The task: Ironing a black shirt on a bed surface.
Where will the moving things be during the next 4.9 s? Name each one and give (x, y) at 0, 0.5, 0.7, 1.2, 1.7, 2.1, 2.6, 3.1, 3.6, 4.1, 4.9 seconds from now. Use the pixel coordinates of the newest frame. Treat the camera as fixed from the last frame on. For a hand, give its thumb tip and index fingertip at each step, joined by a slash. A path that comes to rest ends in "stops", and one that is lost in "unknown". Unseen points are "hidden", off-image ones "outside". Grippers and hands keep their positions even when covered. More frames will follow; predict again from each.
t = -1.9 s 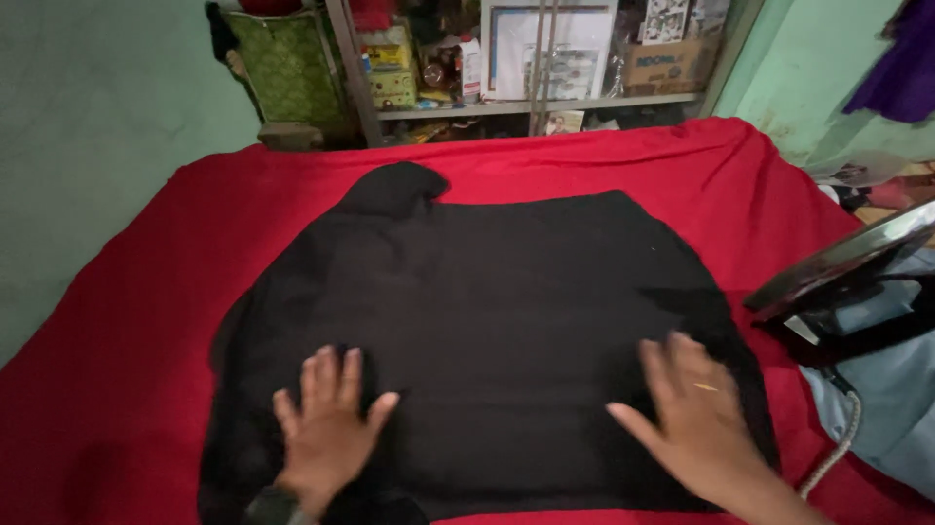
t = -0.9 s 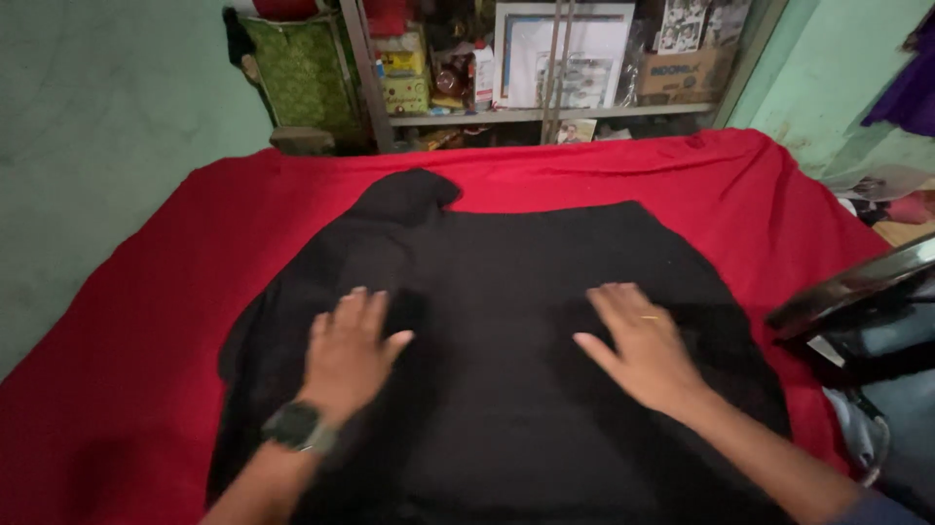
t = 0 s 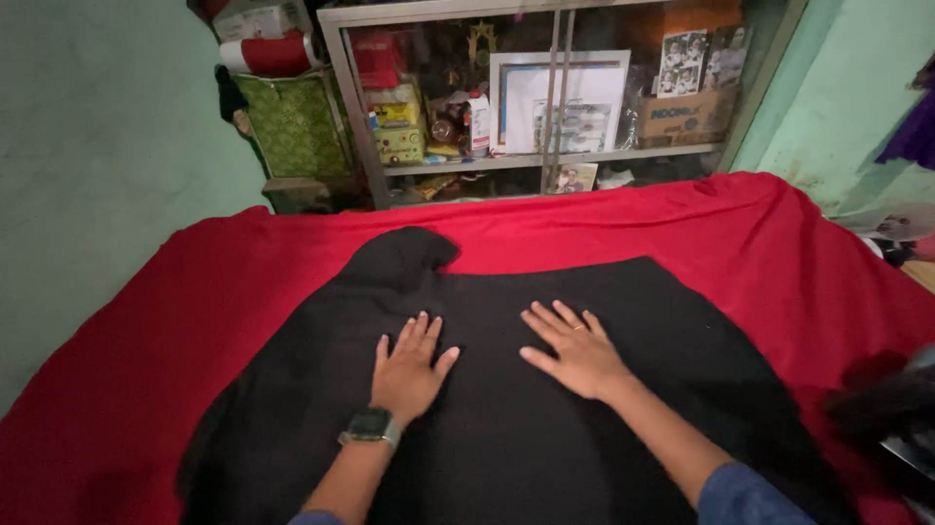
black and chrome clothes iron: (898, 430) (898, 430) (898, 430) (898, 430) (898, 430) (898, 430) (898, 430) outside (772, 493) outside outside
left hand: (454, 351)/(435, 317) (372, 329)/(349, 301) (374, 327)/(351, 300) (443, 341)/(417, 309) (501, 417)/(474, 360) (515, 469)/(492, 407) (512, 472)/(492, 412) (514, 478)/(493, 413) (512, 475)/(493, 413) (512, 476)/(493, 417) (429, 443)/(413, 398)
right hand: (526, 356)/(528, 313) (616, 295)/(636, 264) (571, 294)/(587, 264) (671, 306)/(680, 280) (550, 449)/(553, 387) (672, 485)/(681, 417) outside outside (797, 461)/(809, 432) outside outside

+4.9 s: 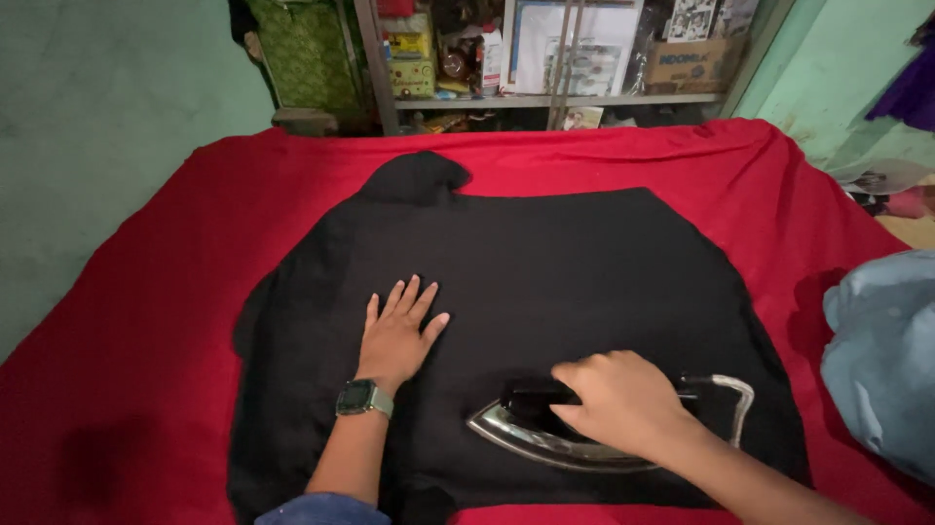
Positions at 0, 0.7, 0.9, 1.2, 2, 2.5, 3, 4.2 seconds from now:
black and chrome clothes iron: (573, 423) (633, 444) (590, 441) (571, 450) (664, 433) (673, 419) (681, 389) (631, 384)
left hand: (446, 317)/(431, 283) (417, 321)/(403, 287) (432, 331)/(414, 293) (431, 335)/(409, 299) (532, 372)/(534, 346) unknown
right hand: (556, 411)/(568, 389) (630, 439)/(620, 403) (578, 441)/(577, 405) (564, 444)/(569, 411) (652, 414)/(651, 378) (665, 403)/(670, 376) (671, 367)/(685, 359) (612, 368)/(618, 338)

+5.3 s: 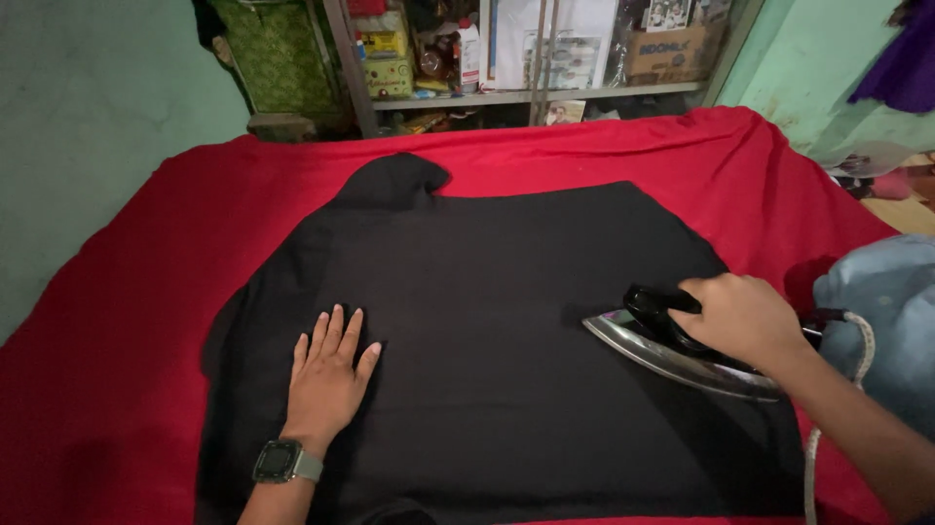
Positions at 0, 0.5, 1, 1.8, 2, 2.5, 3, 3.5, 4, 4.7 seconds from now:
black and chrome clothes iron: (690, 343) (594, 346) (549, 340) (729, 355) (746, 354) (738, 322) (734, 281) (726, 257) (737, 283) (754, 341)
right hand: (675, 314)/(688, 295) (574, 325)/(583, 306) (531, 316)/(550, 307) (718, 313)/(744, 313) (741, 307)/(769, 316) (754, 273)/(762, 280) (752, 233)/(757, 238) (746, 211)/(750, 214) (750, 236)/(758, 237) (775, 288)/(784, 297)

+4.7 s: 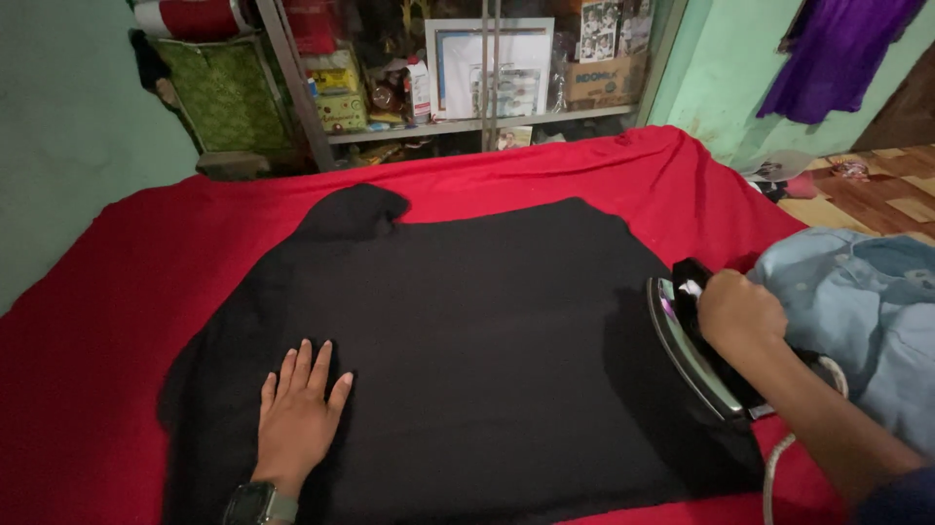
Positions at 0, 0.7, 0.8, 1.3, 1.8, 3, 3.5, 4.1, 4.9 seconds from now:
black and chrome clothes iron: (704, 341) (721, 376) (711, 371) (604, 411) (486, 388) (558, 377) (487, 383) (389, 387) (306, 401)
left hand: (348, 377)/(322, 345) (349, 376)/(324, 344) (349, 377)/(325, 344) (349, 378)/(324, 343) (348, 379)/(323, 345) (344, 379)/(321, 343) (308, 382)/(278, 344) (208, 398)/(156, 405) (187, 397)/(168, 416)
right hand: (716, 291)/(725, 299) (712, 323)/(742, 328) (708, 322)/(738, 325) (587, 376)/(598, 351) (467, 368)/(482, 347) (555, 354)/(556, 324) (463, 366)/(470, 341) (362, 366)/(379, 347) (277, 380)/(294, 360)

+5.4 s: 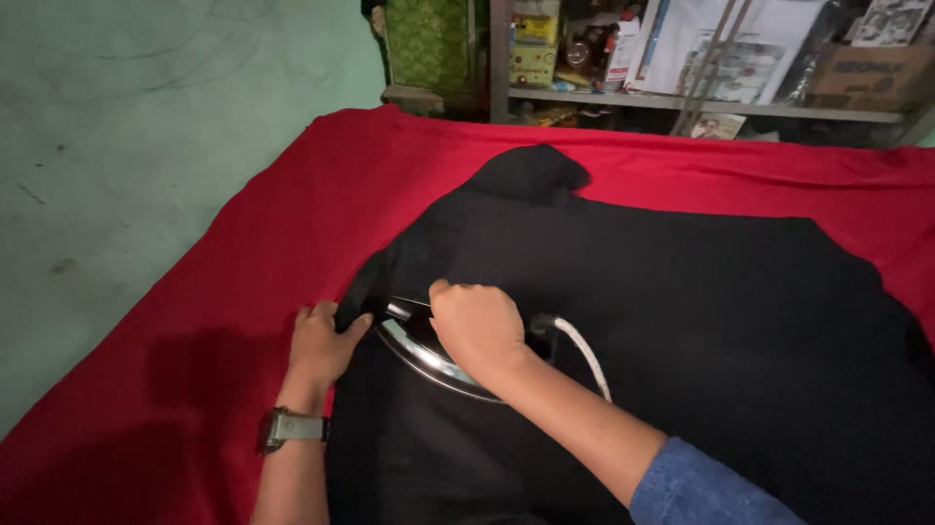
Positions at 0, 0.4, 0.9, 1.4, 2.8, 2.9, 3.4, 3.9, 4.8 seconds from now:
black and chrome clothes iron: (453, 347) (553, 374) (634, 413) (513, 410) (492, 447) (528, 456) (666, 504) (611, 506) outside
left hand: (367, 316)/(335, 306) (360, 320)/(333, 302) (356, 319)/(331, 300) (361, 320)/(336, 303) (356, 318)/(335, 300) (356, 318)/(334, 298) (367, 321)/(336, 299) (480, 354)/(453, 306) (480, 351)/(454, 307)
right hand: (436, 320)/(454, 307) (527, 337)/(547, 322) (616, 385)/(628, 358) (496, 398)/(508, 369) (468, 426)/(479, 395) (501, 438)/(514, 406) (645, 487)/(649, 439) (594, 494)/(613, 462) outside/(874, 484)

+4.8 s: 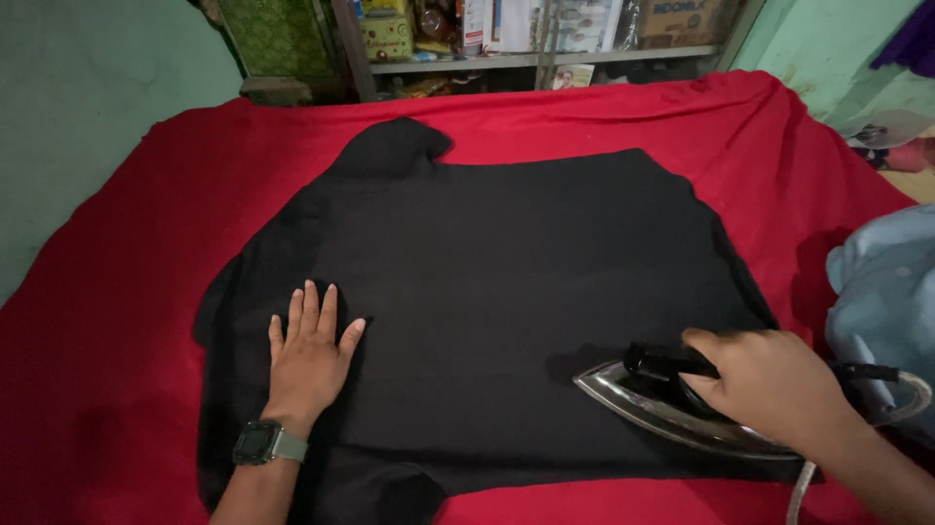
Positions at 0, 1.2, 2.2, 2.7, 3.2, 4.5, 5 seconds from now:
black and chrome clothes iron: (692, 403) (579, 376) (615, 335) (510, 318) (632, 322) (754, 295) (738, 244)
right hand: (687, 383)/(688, 344) (559, 367)/(574, 337) (591, 311)/(603, 289) (481, 302)/(505, 283) (607, 293)/(631, 278) (777, 243)/(785, 250) (760, 189)/(762, 197)

